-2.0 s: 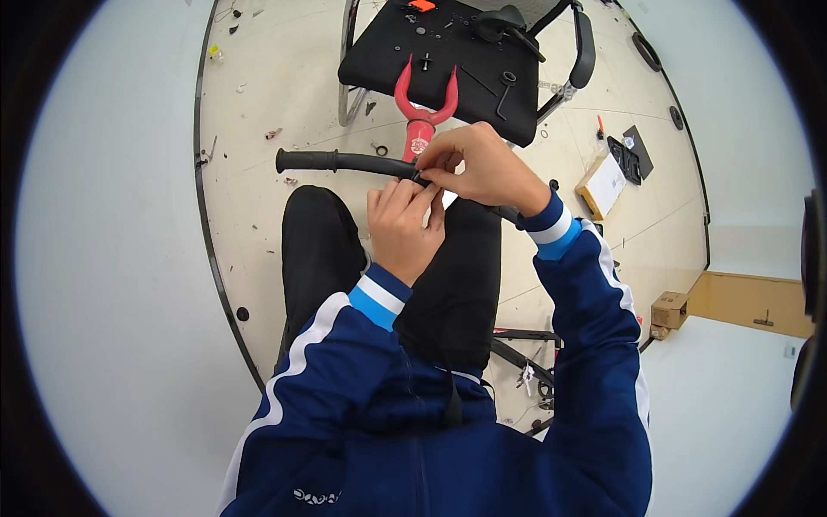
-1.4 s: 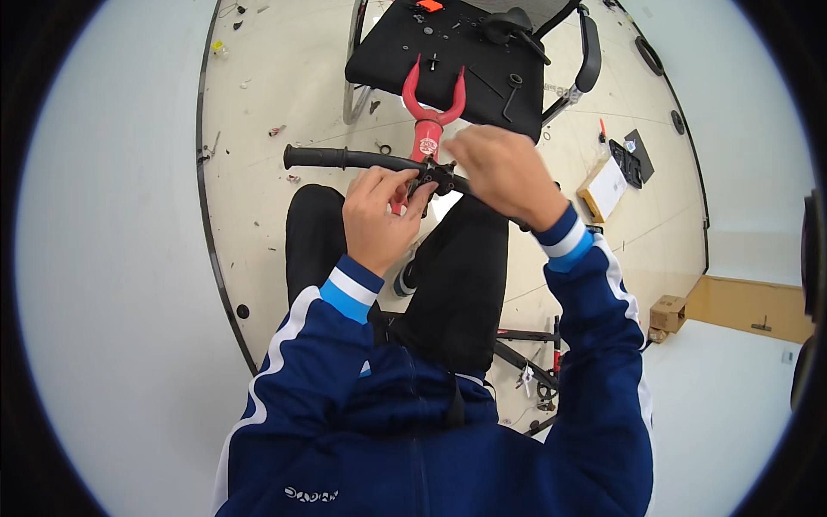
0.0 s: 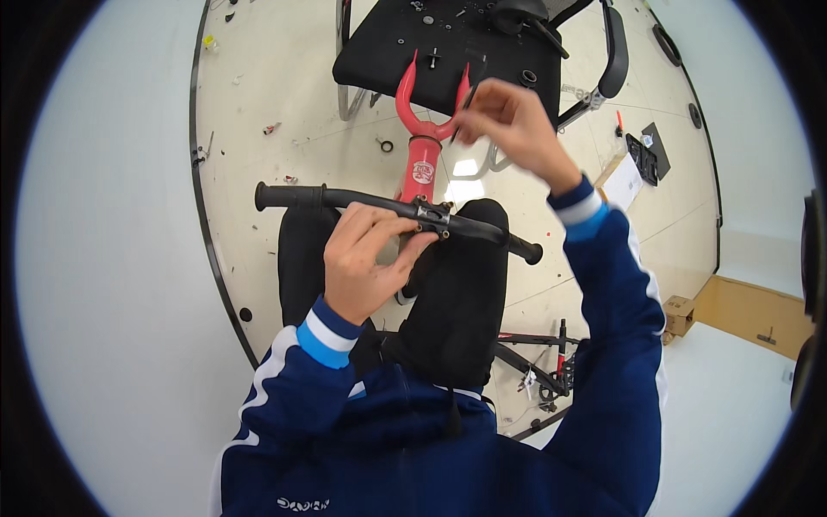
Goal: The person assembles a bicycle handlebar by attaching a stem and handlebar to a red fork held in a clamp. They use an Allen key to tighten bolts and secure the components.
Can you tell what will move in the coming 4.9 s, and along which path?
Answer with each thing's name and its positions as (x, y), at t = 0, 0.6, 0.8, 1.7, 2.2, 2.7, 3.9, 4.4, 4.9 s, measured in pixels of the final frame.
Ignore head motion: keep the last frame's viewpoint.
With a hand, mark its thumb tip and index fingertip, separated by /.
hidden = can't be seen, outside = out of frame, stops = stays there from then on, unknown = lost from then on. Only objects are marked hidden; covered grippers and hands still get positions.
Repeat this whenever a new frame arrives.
black Allen key: (470, 97) (460, 154) (457, 156) (456, 149) (444, 134) (460, 157) (466, 153) (456, 167) (472, 156)
left hand: (417, 234)/(408, 222) (417, 208)/(420, 192) (424, 189)/(425, 177) (431, 180)/(437, 170) (433, 176)/(432, 161) (435, 183)/(448, 169) (440, 184)/(442, 170) (428, 187)/(435, 169) (435, 195)/(441, 178)
right hand: (461, 119)/(465, 115) (446, 178)/(445, 167) (447, 180)/(441, 168) (447, 172)/(445, 157) (439, 162)/(442, 151) (458, 171)/(447, 158) (455, 165)/(448, 152) (464, 163)/(449, 150) (457, 166)/(457, 158)

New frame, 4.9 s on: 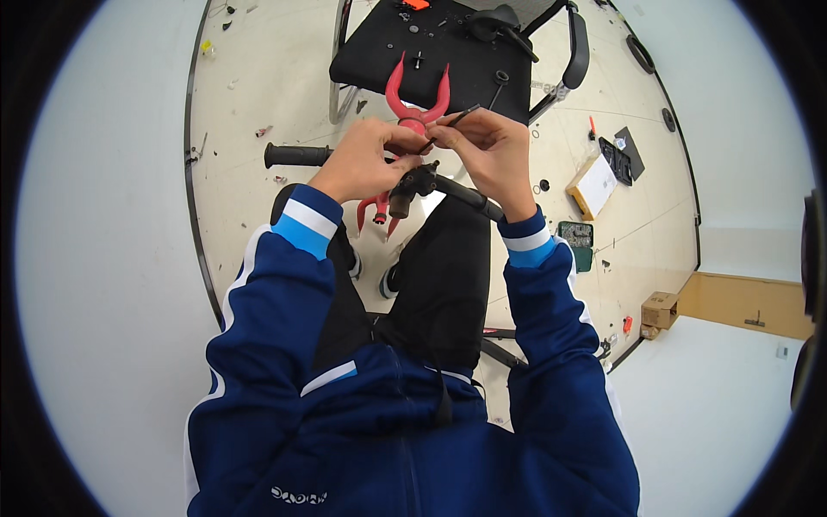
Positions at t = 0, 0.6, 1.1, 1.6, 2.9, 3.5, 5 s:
black Allen key: (451, 124) (441, 126) (451, 120) (440, 121) (437, 134) (439, 127) (473, 137)
left hand: (420, 161)/(424, 148) (422, 153)/(430, 143) (420, 150)/(425, 142) (421, 148)/(423, 139) (422, 151)/(422, 142) (429, 148)/(426, 135) (445, 164)/(449, 154)
right hand: (438, 130)/(438, 125) (440, 129)/(432, 114) (434, 128)/(429, 113) (433, 124)/(435, 114) (438, 110)/(452, 123) (448, 107)/(448, 106) (470, 146)/(466, 133)

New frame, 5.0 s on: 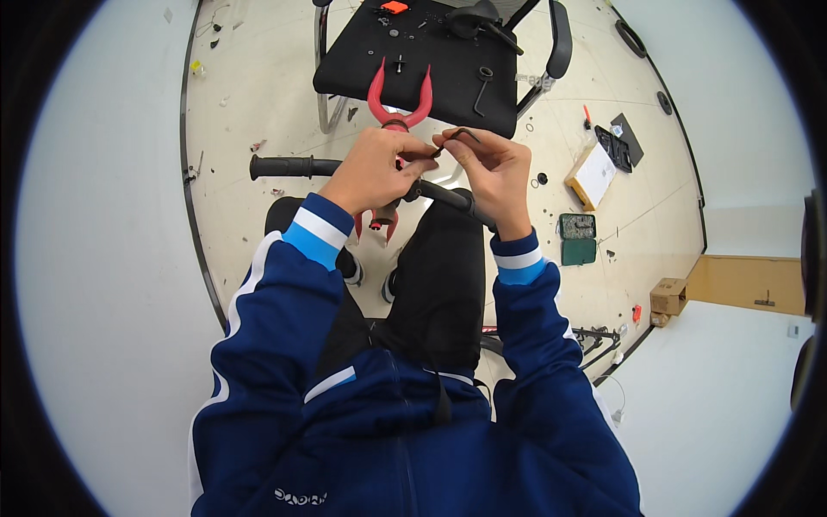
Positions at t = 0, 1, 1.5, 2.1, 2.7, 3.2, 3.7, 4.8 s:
black Allen key: (452, 137) (437, 149) (433, 142) (419, 137) (433, 140) stops
left hand: (428, 166)/(431, 156) (423, 166)/(421, 155) (414, 164)/(409, 155) (417, 155)/(413, 145) (422, 158)/(423, 148) stops
right hand: (450, 146)/(445, 133) (442, 118)/(445, 121) (441, 125)/(436, 110) (419, 115)/(439, 126) (423, 108)/(446, 124) (436, 116)/(441, 116) (443, 129)/(434, 121) (439, 111)/(455, 123)

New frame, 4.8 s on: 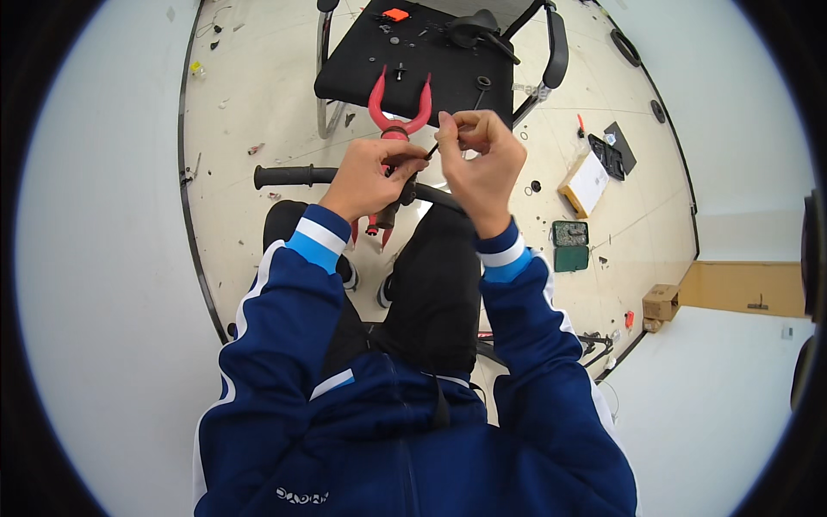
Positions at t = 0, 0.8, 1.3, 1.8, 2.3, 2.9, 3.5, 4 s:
black Allen key: (435, 145) (446, 160) (445, 141) (442, 138) (435, 144) (434, 147) (430, 149) hidden
right hand: (440, 119)/(455, 132) (425, 124)/(452, 152) (436, 154)/(430, 145) (438, 146)/(437, 117) (448, 136)/(428, 117) (449, 138)/(437, 129) (432, 140)/(440, 137) (427, 112)/(437, 136)

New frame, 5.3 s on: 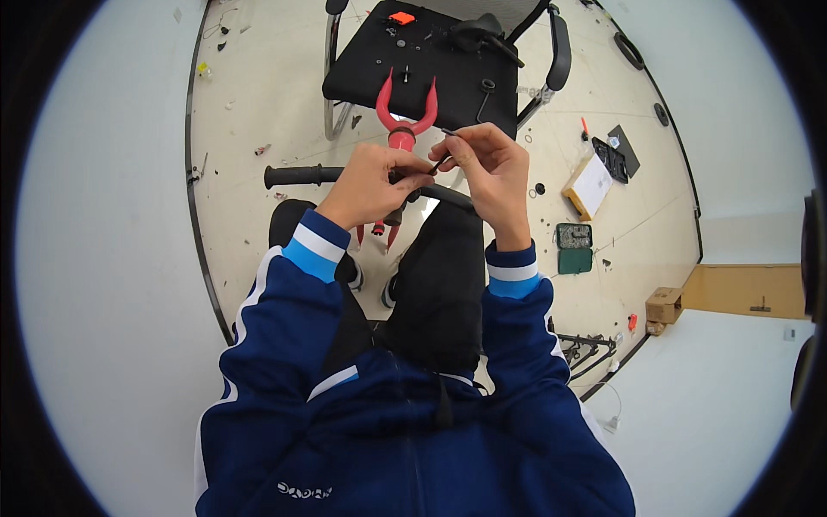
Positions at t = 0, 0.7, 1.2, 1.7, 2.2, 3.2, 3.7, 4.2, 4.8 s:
black Allen key: (443, 156) (437, 161) (438, 170) (449, 161) (432, 174) (432, 167) (430, 169) (432, 164) (430, 175)
right hand: (450, 138)/(448, 139) (441, 158)/(441, 154) (444, 150)/(450, 162) (441, 164)/(441, 144) (438, 152)/(449, 157) (443, 170)/(424, 152) (416, 156)/(437, 155) (433, 162)/(431, 145) (437, 154)/(452, 158)

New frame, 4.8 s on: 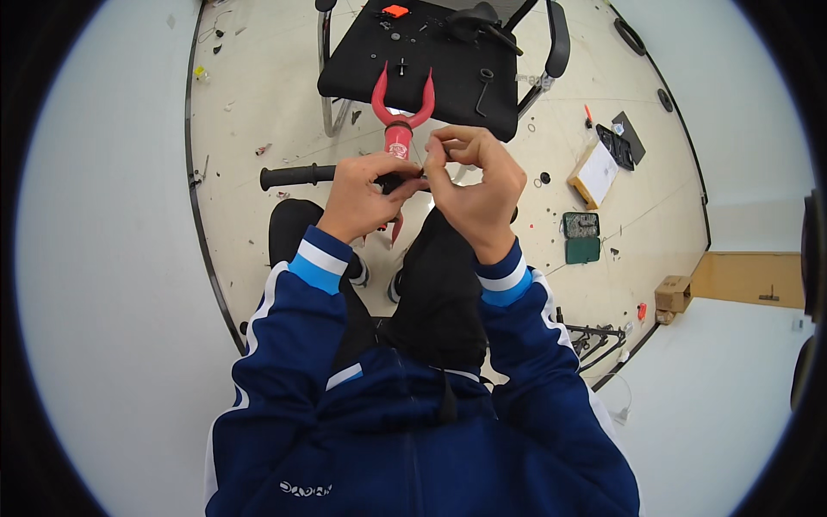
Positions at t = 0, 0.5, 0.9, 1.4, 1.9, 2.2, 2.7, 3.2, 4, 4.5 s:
black Allen key: (425, 168) (430, 169) (423, 162) (428, 163) (431, 159) (434, 156) (437, 157) (447, 167) (431, 153) (426, 168)
right hand: (432, 147)/(447, 150) (438, 181)/(418, 157) (423, 163)/(429, 152) (432, 155)/(424, 137) (436, 144)/(460, 158) (434, 167)/(427, 158) (434, 173)/(421, 155) (424, 139)/(439, 160) (434, 154)/(445, 159) (418, 143)/(437, 151)

